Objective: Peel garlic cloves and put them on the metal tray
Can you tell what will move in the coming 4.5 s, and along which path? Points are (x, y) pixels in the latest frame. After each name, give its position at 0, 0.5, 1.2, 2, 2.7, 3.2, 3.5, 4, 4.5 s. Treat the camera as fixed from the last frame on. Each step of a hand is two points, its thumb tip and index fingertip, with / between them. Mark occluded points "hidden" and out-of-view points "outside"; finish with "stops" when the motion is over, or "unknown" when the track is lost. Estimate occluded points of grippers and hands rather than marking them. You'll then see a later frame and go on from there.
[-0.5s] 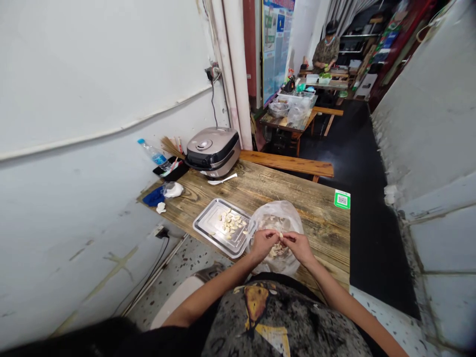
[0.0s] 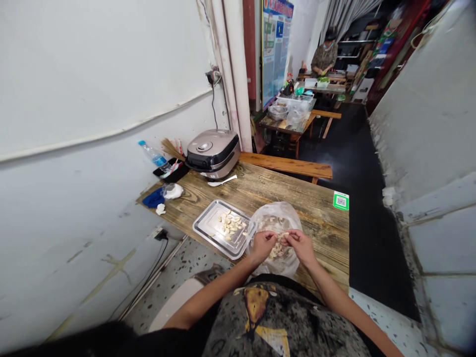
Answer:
garlic clove: (286, 235) (285, 236) (283, 235) (283, 238) (284, 236) (285, 239) (286, 237) (258, 237) hidden
right hand: (286, 235)/(284, 233) (289, 236)/(286, 235) (287, 238)/(285, 237) (287, 239)/(284, 239) (288, 238)/(284, 230) (290, 238)/(286, 229) (289, 236)/(285, 229) (283, 244)/(283, 248) (281, 245)/(280, 245)

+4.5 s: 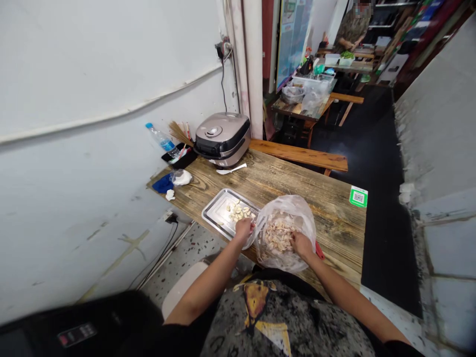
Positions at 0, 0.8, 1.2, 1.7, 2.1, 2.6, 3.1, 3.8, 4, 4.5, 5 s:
garlic clove: hidden (289, 233) (290, 233) (291, 233) (292, 232) (294, 231) stops
left hand: (250, 217)/(254, 219) (288, 234)/(290, 235) (292, 235)/(292, 238) (293, 235)/(293, 237) (291, 233)/(288, 236) (290, 232)/(294, 229) (296, 231)/(295, 232) (295, 228)/(297, 226) (296, 230)/(299, 227) (296, 231)/(298, 231) (295, 232)/(295, 235)
right hand: (291, 240)/(290, 239) (294, 232)/(292, 231) (293, 236)/(290, 231) (296, 236)/(291, 231) (295, 234)/(293, 230) (298, 232)/(296, 231) (297, 230)/(298, 240) (299, 235)/(294, 229) (301, 233)/(295, 229) stops

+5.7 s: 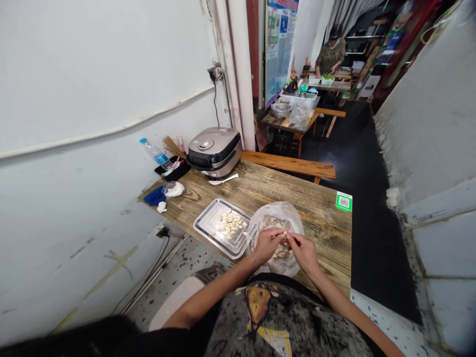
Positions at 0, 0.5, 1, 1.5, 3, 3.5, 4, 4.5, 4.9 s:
right hand: (288, 237)/(284, 234) (289, 239)/(284, 238) (289, 237)/(285, 237) (288, 236)/(285, 237) (289, 237)/(284, 235) (290, 239)/(287, 241) (295, 235)/(294, 240) (286, 234)/(281, 233) (287, 234)/(284, 232)

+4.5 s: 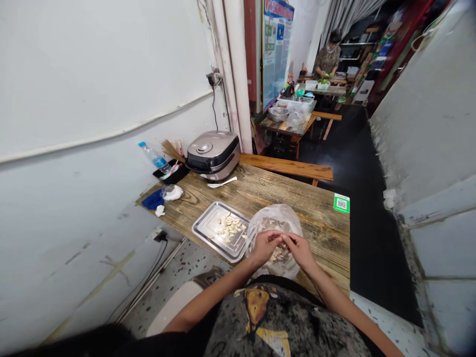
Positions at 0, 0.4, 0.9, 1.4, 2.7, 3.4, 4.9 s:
right hand: (284, 236)/(280, 235) (286, 236)/(283, 234) (287, 234)/(284, 235) (288, 238)/(284, 238) (289, 239)/(288, 243) (286, 237)/(283, 233) (287, 240)/(282, 240)

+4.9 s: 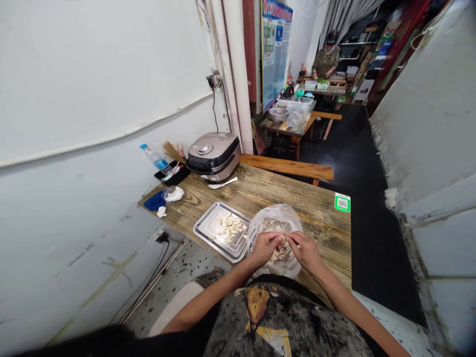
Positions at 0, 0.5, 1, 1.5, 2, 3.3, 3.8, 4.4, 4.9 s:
garlic clove: (285, 236) (284, 235) (287, 237) hidden hidden (282, 240) (274, 239) (275, 240) (279, 240)
left hand: (283, 238)/(287, 239) (282, 234)/(287, 237) (286, 239)/(290, 239) (286, 238)/(286, 240) (286, 234)/(286, 245) (283, 241)/(286, 242) (274, 239)/(273, 239) (274, 241)/(280, 241) (278, 241)/(281, 241)
right hand: (288, 239)/(283, 239) (285, 238)/(283, 241) (286, 231)/(292, 246) (285, 231)/(289, 245) (288, 235)/(287, 246) (285, 236)/(289, 251) (281, 241)/(279, 242) (280, 240)/(278, 242) (282, 238)/(283, 247)

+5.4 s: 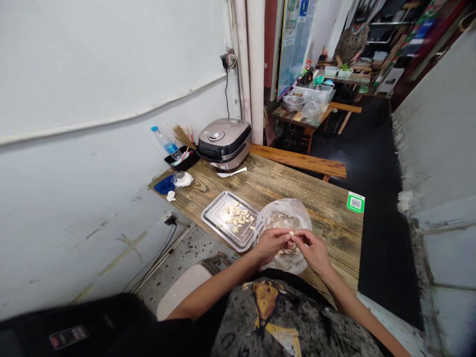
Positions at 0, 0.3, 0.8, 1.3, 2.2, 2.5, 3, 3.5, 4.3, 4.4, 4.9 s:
garlic clove: (292, 234) (292, 235) (296, 235) (299, 233) (292, 230) (292, 234) (296, 234) (283, 242) (245, 222) hidden hidden
left hand: (291, 236)/(296, 233) (293, 236)/(296, 234) (295, 236)/(295, 234) (299, 236)/(298, 239) (292, 224)/(291, 232) (290, 222)/(291, 234) (292, 228)/(292, 235) (287, 243)/(288, 244) (249, 226)/(247, 219) (254, 232)/(258, 229) (264, 246)/(269, 244)
right hand: (295, 238)/(293, 236) (298, 237)/(294, 237) (298, 238)/(294, 236) (301, 229)/(298, 240) (294, 237)/(292, 242) (296, 238)/(292, 241) (302, 241)/(297, 240) (300, 237)/(298, 239) (289, 245)/(286, 243) (291, 244)/(289, 243) (287, 242)/(285, 244)

